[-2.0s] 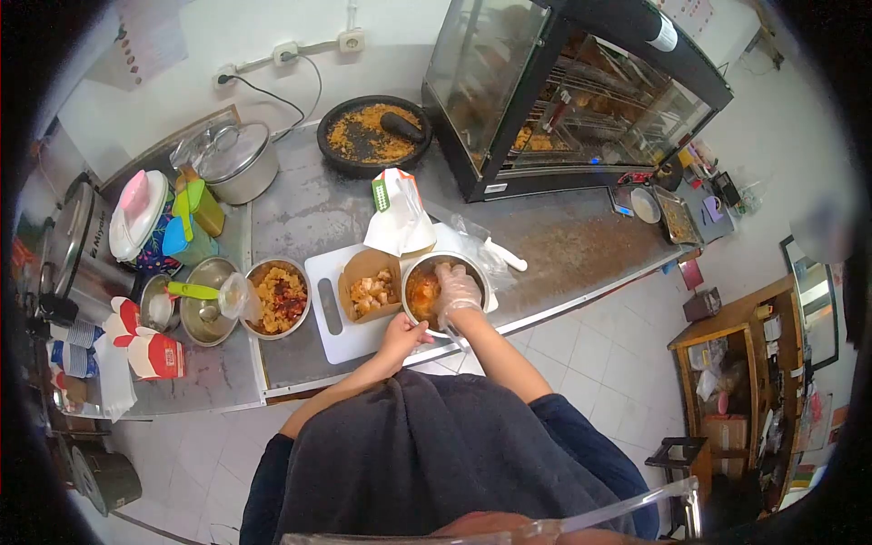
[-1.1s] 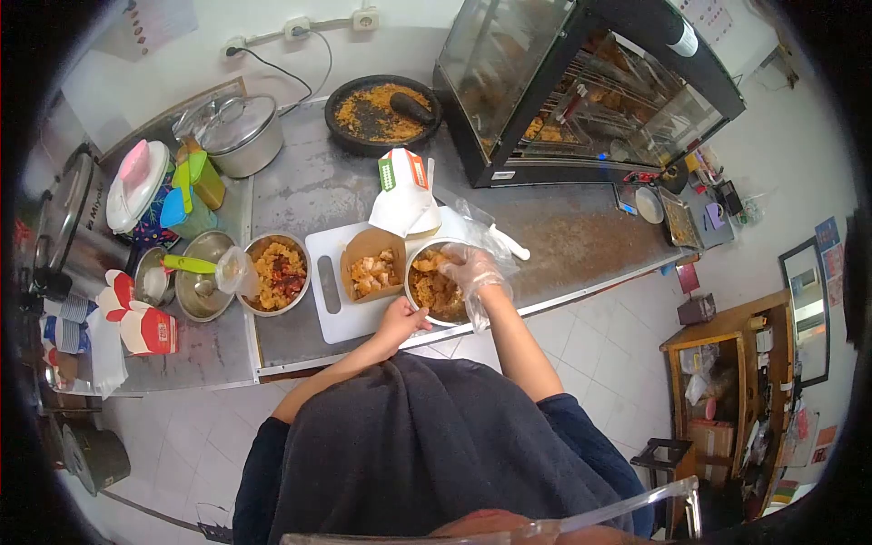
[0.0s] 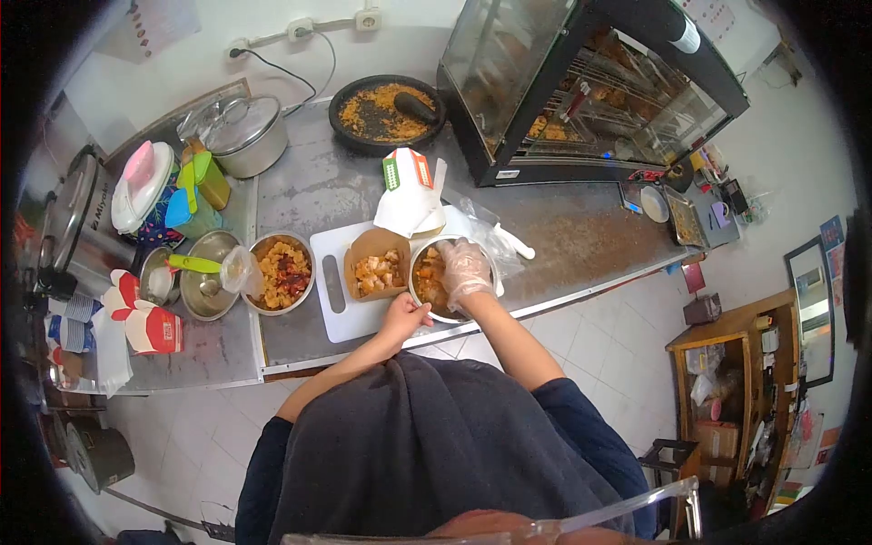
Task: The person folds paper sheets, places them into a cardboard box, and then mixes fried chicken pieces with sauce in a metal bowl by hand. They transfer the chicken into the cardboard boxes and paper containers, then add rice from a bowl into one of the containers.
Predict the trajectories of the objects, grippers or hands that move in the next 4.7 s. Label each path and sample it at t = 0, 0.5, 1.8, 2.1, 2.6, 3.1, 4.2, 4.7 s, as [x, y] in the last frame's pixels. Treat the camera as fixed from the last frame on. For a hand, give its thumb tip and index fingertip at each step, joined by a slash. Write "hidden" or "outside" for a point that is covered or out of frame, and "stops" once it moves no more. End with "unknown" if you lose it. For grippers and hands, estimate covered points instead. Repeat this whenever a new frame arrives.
right hand: [441, 282]/[445, 252] [437, 300]/[434, 269] [437, 308]/[438, 262] [449, 284]/[443, 259] [447, 283]/[446, 260] [449, 297]/[440, 274] [446, 296]/[439, 262] [441, 304]/[437, 267]

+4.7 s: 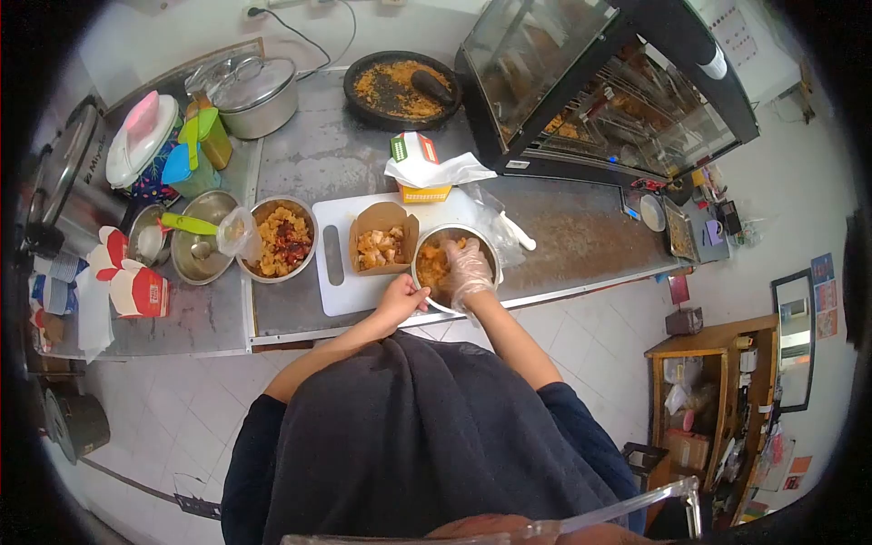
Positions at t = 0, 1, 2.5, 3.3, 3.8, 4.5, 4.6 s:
right hand: [443, 285]/[443, 248] [444, 275]/[454, 235] [451, 268]/[460, 233] [454, 270]/[454, 239] [448, 263]/[447, 236] [457, 264]/[455, 241] [456, 271]/[455, 244]

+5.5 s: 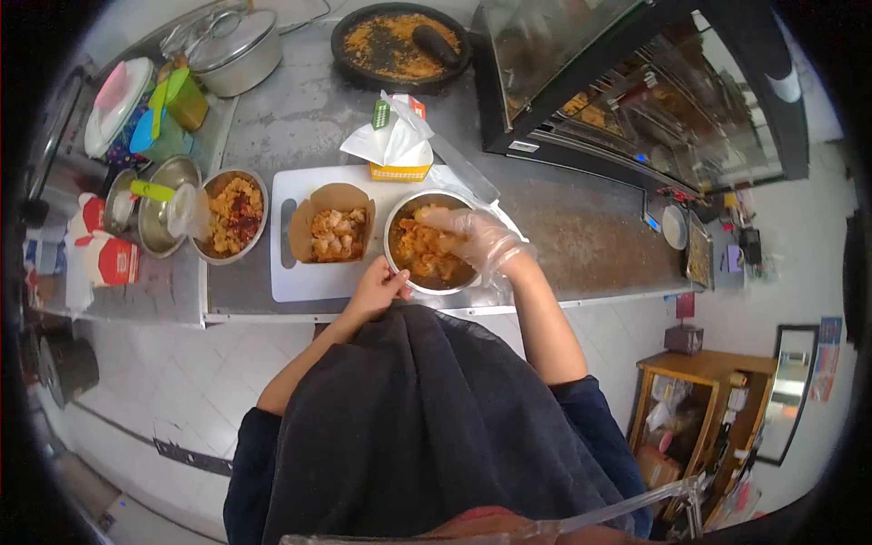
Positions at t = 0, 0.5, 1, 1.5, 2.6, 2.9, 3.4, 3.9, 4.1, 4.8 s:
sauced fried chicken pieces: [425, 245] [414, 242] [423, 247] [416, 236] [423, 231] [409, 236] [423, 235] [404, 232] [409, 236] [414, 243]
right hand: [444, 246]/[428, 222] [433, 252]/[418, 222] [466, 264]/[423, 227] [446, 241]/[432, 212] [432, 237]/[434, 205] [411, 264]/[412, 217] [439, 252]/[429, 209] [404, 250]/[416, 218] [424, 244]/[420, 213] [427, 235]/[417, 210]

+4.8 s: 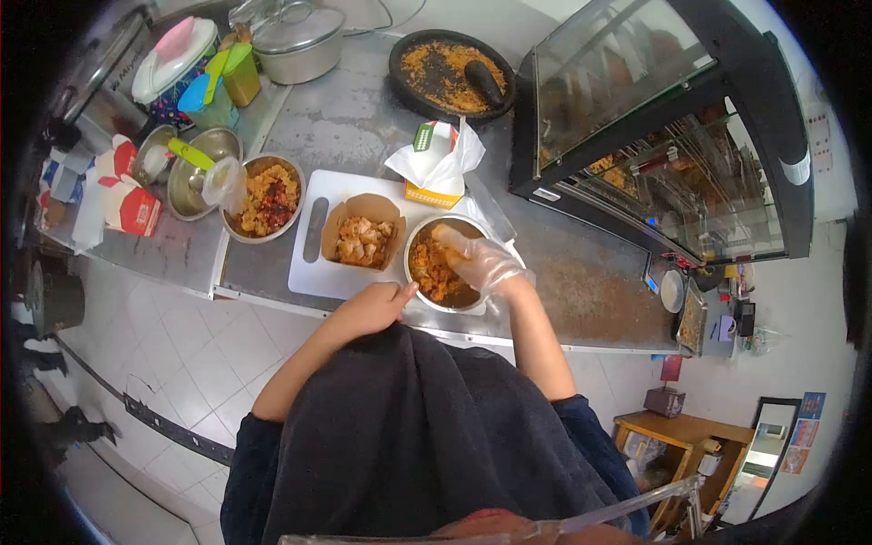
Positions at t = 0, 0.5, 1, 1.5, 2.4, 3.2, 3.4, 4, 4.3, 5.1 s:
sauced fried chicken pieces: [436, 264] [430, 258] [438, 261] [472, 134] [433, 158] [426, 176] [422, 178] [429, 269] [432, 265] [424, 174]
white paper liner sheet: [437, 165] [445, 169] [456, 175] [425, 173] [422, 180] [422, 183] [433, 171] stops
left hand: [413, 286]/[404, 289] [460, 205]/[464, 185] [452, 201]/[461, 176] [411, 160]/[389, 164] [403, 155]/[396, 147] [404, 164]/[392, 158] [414, 151]/[403, 138] [407, 291]/[406, 290] [414, 288]/[414, 288] [408, 298]/[407, 292]
right hand: [450, 259]/[444, 235] [432, 284]/[444, 241] [451, 276]/[457, 246] [456, 160]/[459, 133] [424, 175]/[429, 151] [432, 184]/[436, 177] [432, 180]/[432, 175] [444, 284]/[435, 251] [443, 279]/[438, 262] [434, 181]/[425, 169]

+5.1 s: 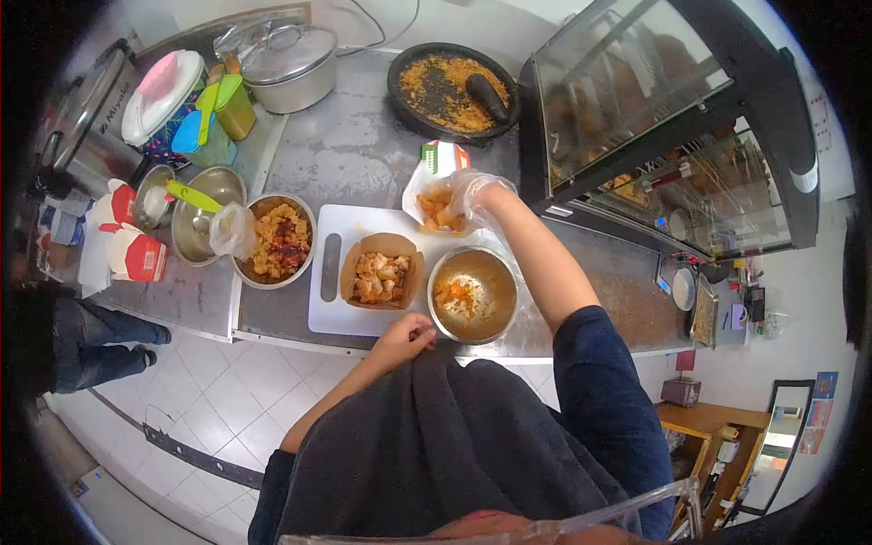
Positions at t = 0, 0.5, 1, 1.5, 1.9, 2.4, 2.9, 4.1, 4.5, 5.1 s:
sauced fried chicken pieces: [437, 206] [458, 298] [471, 298] [466, 300] [469, 295] [461, 295] [451, 297] [449, 288] [483, 285] [441, 205]
left hand: [432, 332]/[429, 326] [442, 323]/[443, 317] [444, 329]/[442, 322] [445, 332]/[444, 328] [446, 331]/[442, 329] [447, 331]/[444, 326] [448, 330]/[445, 325] [455, 330]/[452, 324] [448, 326]/[442, 326] [439, 337]/[430, 334]
right hand: [448, 213]/[438, 199] [473, 284]/[467, 275] [486, 301]/[483, 289] [476, 291]/[483, 282] [473, 283]/[473, 273] [470, 313]/[470, 306] [464, 315]/[461, 308] [457, 309]/[455, 301] [490, 292]/[478, 281] [448, 206]/[444, 200]

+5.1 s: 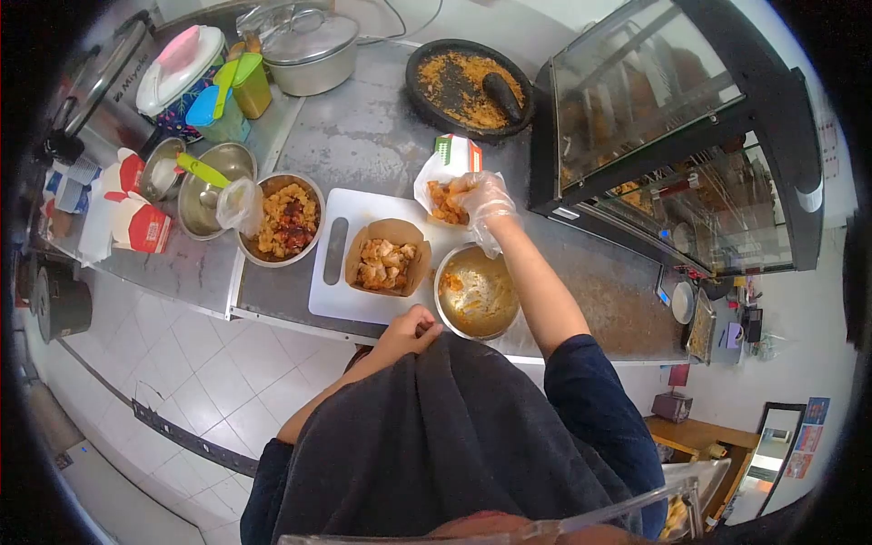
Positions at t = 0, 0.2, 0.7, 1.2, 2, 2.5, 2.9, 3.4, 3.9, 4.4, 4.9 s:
left hand: [441, 327]/[431, 324] [436, 329]/[426, 325] [430, 333]/[422, 328] [449, 320]/[439, 314] [501, 341]/[498, 320] [507, 310]/[516, 279] [497, 275]/[508, 236] [465, 311]/[472, 263] [463, 293]/[467, 285] [467, 289]/[468, 286] [473, 289]/[476, 283]
right hand: [458, 198]/[454, 192] [462, 198]/[458, 187] [461, 196]/[456, 189] [513, 188]/[497, 178] [510, 296]/[516, 281] [514, 287]/[506, 274] [513, 325]/[506, 302] [541, 345]/[529, 329] [489, 336]/[490, 334] [496, 343]/[493, 338] [524, 334]/[525, 326]

